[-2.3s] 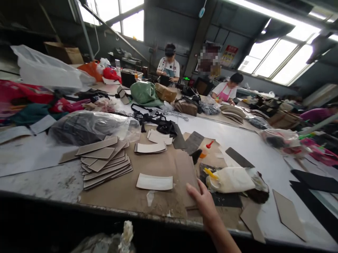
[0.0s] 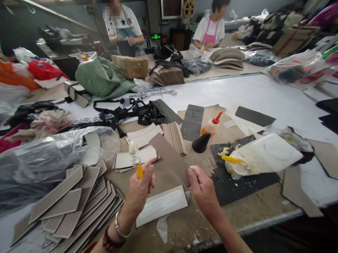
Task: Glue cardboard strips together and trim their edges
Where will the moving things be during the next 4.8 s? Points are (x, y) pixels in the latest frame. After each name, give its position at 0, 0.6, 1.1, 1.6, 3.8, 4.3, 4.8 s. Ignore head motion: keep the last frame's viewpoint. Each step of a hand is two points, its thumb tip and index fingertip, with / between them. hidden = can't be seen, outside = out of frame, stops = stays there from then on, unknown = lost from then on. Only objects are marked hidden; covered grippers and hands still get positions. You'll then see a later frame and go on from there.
yellow glue brush: (138, 165) outside (113, 221) (128, 219) hidden hidden (144, 220)
brown cardboard strip: (171, 159) outside (191, 240) (172, 199) hidden hidden (174, 198)
left hand: (152, 166)/(155, 162) outside (122, 241)/(126, 206) (134, 230)/(134, 209) unknown
right hand: (190, 172)/(186, 178) outside outside/(199, 236) (177, 216)/(179, 195) unknown

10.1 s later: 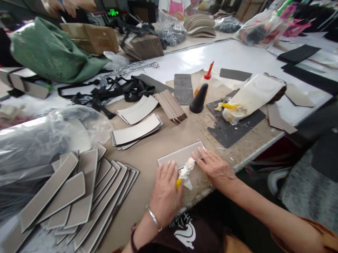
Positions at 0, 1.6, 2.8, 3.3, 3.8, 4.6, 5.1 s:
yellow glue brush: (181, 181) hidden (190, 175) (189, 164) (188, 155) hidden hidden
brown cardboard strip: (181, 156) hidden (212, 184) (214, 172) (217, 161) (195, 170) (213, 176)
white dark-edged strip: (181, 156) hidden (190, 168) (192, 159) (194, 150) (180, 161) (191, 164)

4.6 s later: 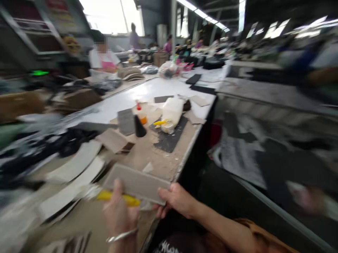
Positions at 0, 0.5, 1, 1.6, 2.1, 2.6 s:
yellow glue brush: hidden hidden hidden (117, 199) (103, 193) (90, 187)
brown cardboard strip: (137, 185) (151, 181) (165, 177) (156, 187) (139, 175) (131, 171)
white dark-edged strip: (137, 185) (151, 181) (165, 177) (156, 187) (139, 175) (131, 171)
right hand: (157, 191)/(152, 199) (246, 139)/(238, 137) (181, 184)/(176, 192) (173, 185)/(173, 186) (156, 171)/(156, 175) (148, 160)/(149, 164)

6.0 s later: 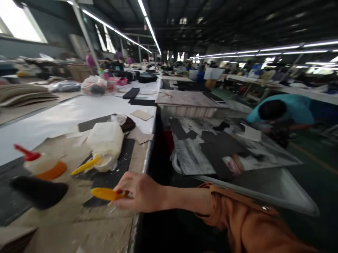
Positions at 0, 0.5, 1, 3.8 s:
yellow glue brush: (110, 195) (145, 183) (143, 160) (127, 144)
right hand: (110, 209)/(113, 197) (137, 205)/(145, 193) (137, 161)/(138, 160) (117, 144)/(123, 148)

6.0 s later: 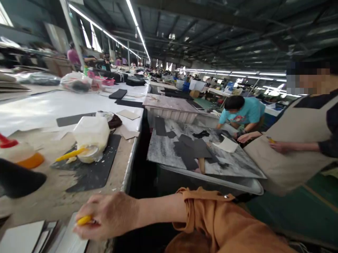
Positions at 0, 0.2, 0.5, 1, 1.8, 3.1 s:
yellow glue brush: (83, 221) (80, 233) (84, 232) (91, 231) outside (73, 233)
white dark-edged strip: (73, 239) (73, 239) outside outside outside outside
right hand: (69, 233)/(78, 225) (68, 245)/(77, 235) unknown

